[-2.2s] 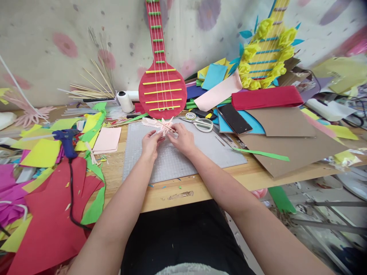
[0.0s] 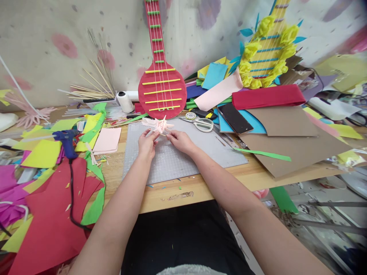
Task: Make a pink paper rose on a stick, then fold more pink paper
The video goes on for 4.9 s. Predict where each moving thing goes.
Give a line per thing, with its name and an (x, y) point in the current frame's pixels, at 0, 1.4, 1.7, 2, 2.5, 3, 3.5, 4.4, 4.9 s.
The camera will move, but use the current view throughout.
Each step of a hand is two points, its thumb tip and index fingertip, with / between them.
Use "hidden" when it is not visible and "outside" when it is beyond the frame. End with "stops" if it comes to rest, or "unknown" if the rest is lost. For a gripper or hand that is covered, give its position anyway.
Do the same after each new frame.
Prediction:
thin wooden stick: (165, 135) (163, 136) (165, 136) (167, 136) (175, 142) (175, 143) (177, 146) (166, 138) (165, 137)
right hand: (167, 136)/(168, 140) (164, 138)/(166, 140) (165, 139)/(168, 138) (164, 136)/(172, 130) (170, 136)/(170, 126) (170, 138)/(168, 127) (167, 139)/(167, 126) (165, 140)/(169, 138) (164, 140)/(169, 141)

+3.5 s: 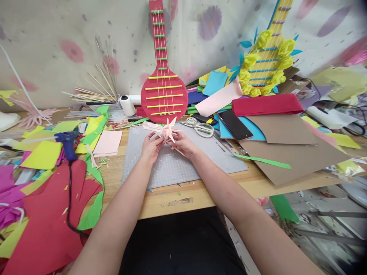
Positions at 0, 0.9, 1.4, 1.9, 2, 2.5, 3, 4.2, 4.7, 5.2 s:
pink paper rose: (167, 132) (161, 129) stops
thin wooden stick: (178, 150) (167, 142) (166, 142) stops
left hand: (164, 137)/(156, 133) (160, 133)/(157, 131) (160, 133)/(158, 129) (158, 133)/(157, 130) (158, 133)/(157, 130) (159, 135)/(155, 133) stops
right hand: (168, 143)/(169, 131) (166, 145)/(170, 143) (165, 144)/(170, 146) (165, 142)/(166, 147) (166, 141)/(167, 147) (166, 141)/(172, 143) (166, 140)/(171, 144) (170, 137)/(176, 141) stops

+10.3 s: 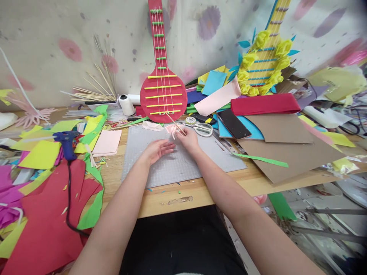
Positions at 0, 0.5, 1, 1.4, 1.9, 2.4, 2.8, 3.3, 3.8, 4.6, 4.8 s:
pink paper rose: (172, 131) (172, 131) (172, 129) (169, 130) (168, 130) (166, 130) (163, 129) (164, 130) (164, 130) (160, 130) (160, 130)
thin wooden stick: (175, 124) (170, 128) (171, 132) (169, 134) (167, 135) (168, 135) (164, 134) (167, 136) (169, 136) (166, 137) (165, 138)
left hand: (169, 140)/(168, 140) (168, 138)/(173, 139) (167, 136)/(169, 138) (163, 136)/(164, 135) (163, 136)/(163, 135) (161, 135)/(161, 134) (160, 135)/(159, 132) (161, 137)/(162, 132) (161, 134)/(162, 133) (156, 132)/(155, 133) (155, 131)/(154, 133)
right hand: (176, 133)/(178, 136) (177, 135)/(178, 136) (176, 136)/(176, 136) (175, 137)/(174, 136) (172, 137)/(171, 136) (171, 137)/(172, 135) (169, 136)/(172, 140) (169, 136)/(176, 140) (169, 135)/(177, 141) (166, 138)/(171, 141) (166, 139)/(171, 142)

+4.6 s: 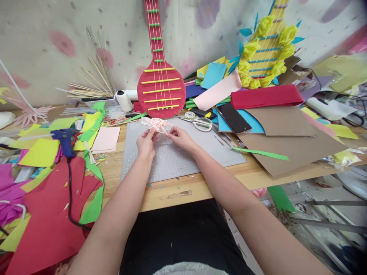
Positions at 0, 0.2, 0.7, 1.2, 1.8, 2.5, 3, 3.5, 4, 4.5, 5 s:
pink paper rose: (158, 125) (158, 126) (157, 126) (156, 128) (161, 128) (166, 128) (167, 128) (163, 129) stops
thin wooden stick: (164, 133) (163, 133) (162, 135) (162, 135) (165, 134) (175, 141) (174, 140) (168, 136) stops
left hand: (154, 128)/(153, 129) (153, 127)/(152, 129) (153, 127)/(151, 129) (152, 126)/(152, 127) (156, 131)/(155, 129) (164, 131)/(162, 130) (163, 130)/(159, 130) (158, 129)/(149, 134) (157, 128)/(149, 133) (158, 130)/(147, 132) (160, 133)/(148, 133)
right hand: (165, 134)/(169, 137) (164, 134)/(170, 138) (164, 136)/(168, 140) (163, 136)/(168, 139) (166, 132)/(172, 133) (168, 133)/(173, 125) (167, 134)/(172, 123) (166, 138)/(168, 125) (167, 134)/(170, 125) (168, 135)/(175, 129) (166, 135)/(174, 131)

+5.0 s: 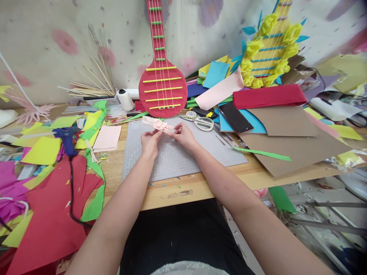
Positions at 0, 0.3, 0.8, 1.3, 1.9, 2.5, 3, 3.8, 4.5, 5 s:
left hand: (161, 132)/(149, 132) (161, 132)/(148, 132) (155, 129)/(149, 129) (155, 130)/(147, 131) (155, 130)/(144, 131) (157, 131)/(146, 132) (159, 133)/(147, 133) (157, 131)/(151, 131) (156, 131)/(144, 132) (153, 131)/(144, 132)
right hand: (168, 135)/(175, 130) (167, 136)/(175, 130) (168, 135)/(176, 130) (168, 137)/(176, 130) (169, 135)/(177, 130) (169, 133)/(176, 130) (168, 133)/(176, 132) (169, 132)/(175, 132) (167, 135)/(174, 134) (168, 138)/(170, 136)

